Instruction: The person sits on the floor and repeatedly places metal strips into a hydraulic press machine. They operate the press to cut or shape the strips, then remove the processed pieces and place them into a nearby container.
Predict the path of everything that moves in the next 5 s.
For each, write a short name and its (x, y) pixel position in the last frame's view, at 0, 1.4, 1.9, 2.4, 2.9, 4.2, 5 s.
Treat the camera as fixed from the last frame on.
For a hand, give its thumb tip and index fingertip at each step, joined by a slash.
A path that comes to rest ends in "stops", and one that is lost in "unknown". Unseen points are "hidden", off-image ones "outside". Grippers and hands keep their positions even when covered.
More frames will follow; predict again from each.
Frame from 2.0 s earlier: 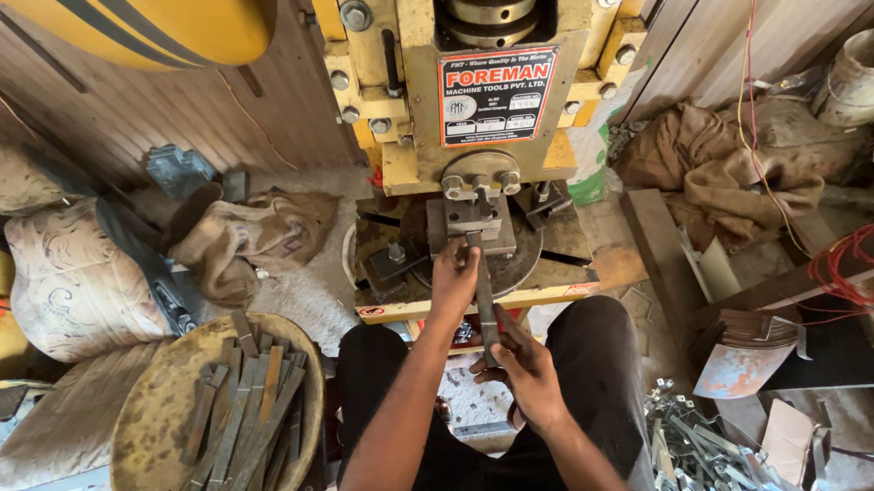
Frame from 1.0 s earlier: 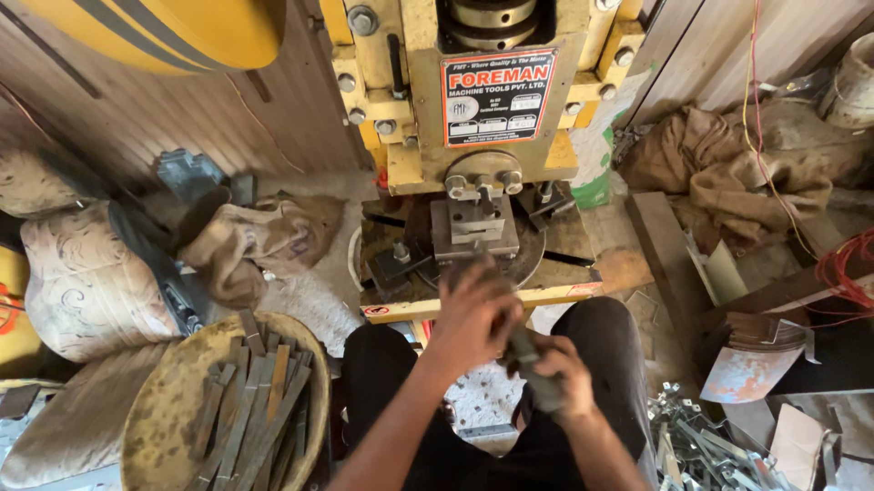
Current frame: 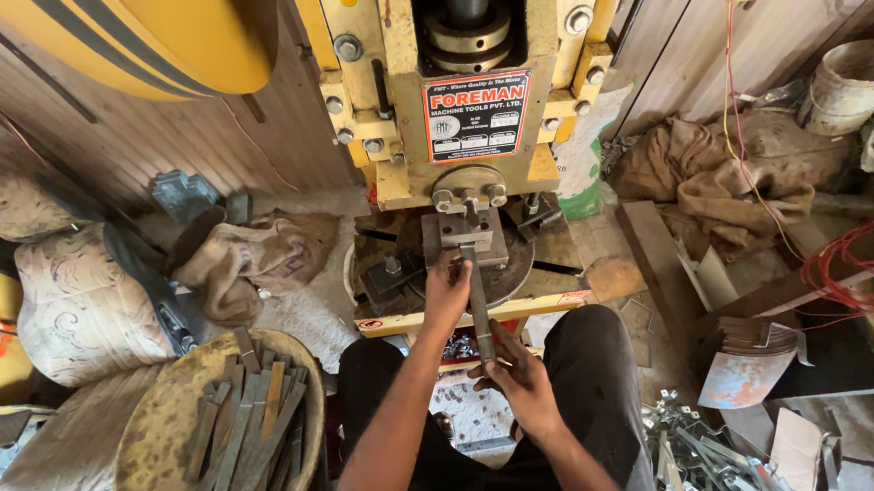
dark grey metal strip: (478, 306) (478, 311) (373, 411) hidden hidden hidden hidden
grey metal strip: (277, 428) (277, 428) (277, 428) (277, 428) (230, 416) (476, 314) (478, 311)
left hand: (470, 262)/(467, 259) (470, 262)/(472, 262) (380, 389)/(373, 380) (272, 451)/(257, 444) (281, 420)/(272, 401) (469, 274)/(464, 259) (474, 267)/(461, 257)
right hand: (488, 364)/(492, 325) (491, 362)/(490, 326) (460, 410)/(449, 400) (463, 396)/(453, 384) (475, 396)/(466, 386) (484, 378)/(490, 334) (495, 361)/(496, 320)

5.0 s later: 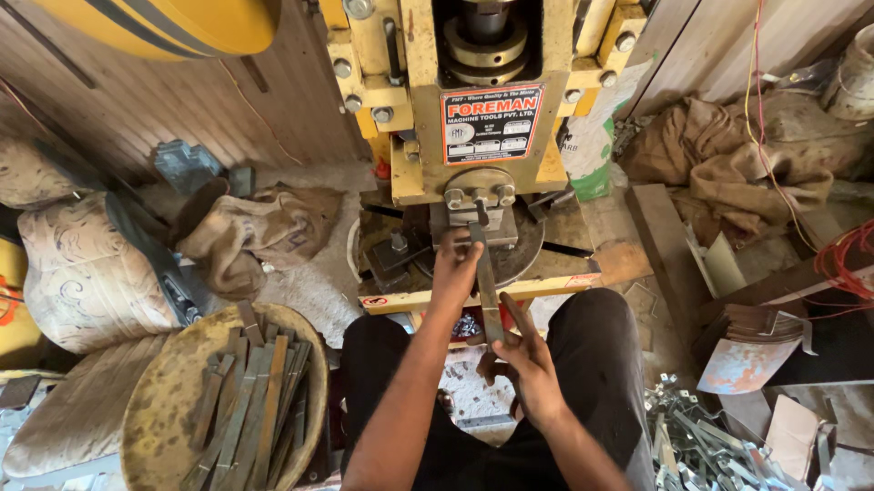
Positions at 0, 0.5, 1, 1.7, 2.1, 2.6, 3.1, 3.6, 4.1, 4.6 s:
grey metal strip: (486, 286) (543, 366) (492, 284) (487, 286) (485, 283) (488, 288) (324, 416) hidden hidden hidden
rusty metal strip: (269, 406) (269, 406) (269, 406) (269, 406) (269, 406) (269, 406) (269, 406) (269, 406) (246, 408) (394, 347)
left hand: (481, 244)/(469, 234) (514, 352)/(523, 338) (493, 282)/(483, 276) (479, 243)/(471, 236) (479, 244)/(477, 239) (481, 243)/(487, 242) (348, 395)/(344, 381) (273, 425)/(246, 428) (289, 414)/(270, 412) (407, 350)/(398, 324)
right hand: (500, 338)/(503, 297) (576, 350)/(534, 362) (517, 347)/(510, 323) (495, 356)/(499, 313) (496, 355)/(498, 312) (503, 346)/(492, 315) (467, 374)/(463, 377) (463, 373)/(464, 366) (464, 370)/(453, 366) (455, 383)/(453, 352)

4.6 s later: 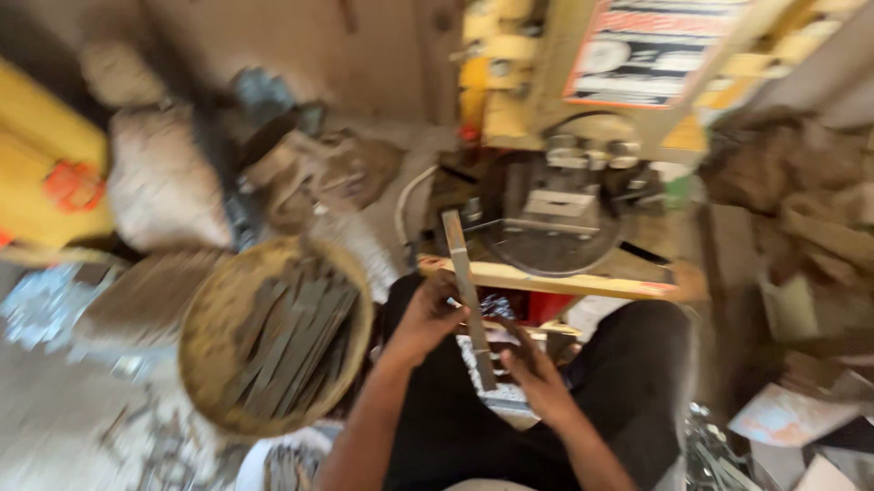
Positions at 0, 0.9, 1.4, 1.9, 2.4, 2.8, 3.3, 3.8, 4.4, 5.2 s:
rusty metal strip: (468, 300) (553, 274) (558, 270) (561, 269) (563, 342) (565, 268) (554, 268) (555, 269) (551, 273) hidden
left hand: (466, 309)/(460, 282) (553, 232)/(553, 218) (557, 227)/(558, 216) (563, 223)/(551, 213) (585, 317)/(582, 309) (565, 265)/(559, 267) (556, 224)/(551, 215) (555, 226)/(552, 217) (555, 232)/(550, 227) (292, 374)/(275, 365)
right hand: (507, 351)/(508, 321) (556, 333)/(566, 295) (563, 328)/(574, 290) (570, 316)/(563, 291) (647, 328)/(609, 328) (574, 330)/(574, 298) (559, 331)/(567, 292) (560, 333)/(569, 293) (556, 339)/(550, 306) (515, 354)/(501, 344)

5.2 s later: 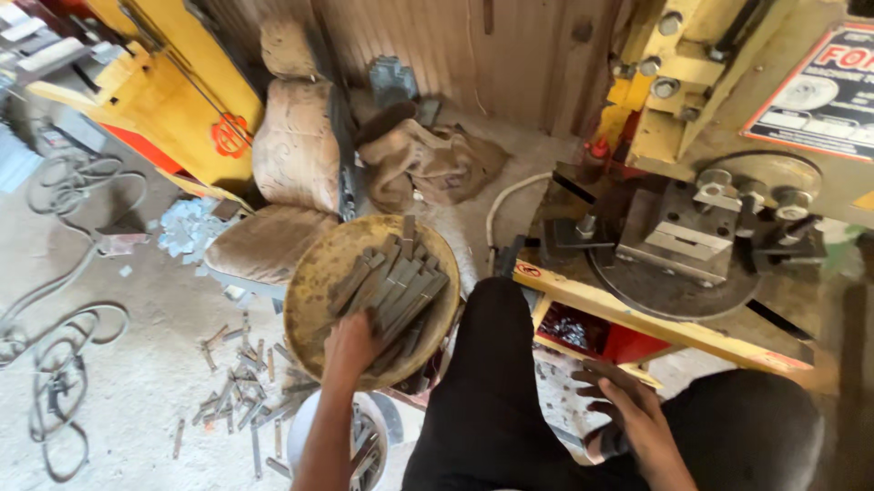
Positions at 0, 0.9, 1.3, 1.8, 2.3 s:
grey metal strip: hidden (590, 327) (677, 318) (663, 315) (665, 314)
left hand: (380, 335)/(366, 323) (585, 299)/(581, 289) (687, 316)/(680, 318) (685, 270)/(680, 256) (686, 270)/(682, 256)
right hand: (604, 381)/(589, 367) (612, 374)/(609, 347) (676, 372)/(676, 349) (651, 370)/(671, 335) (655, 371)/(673, 334)

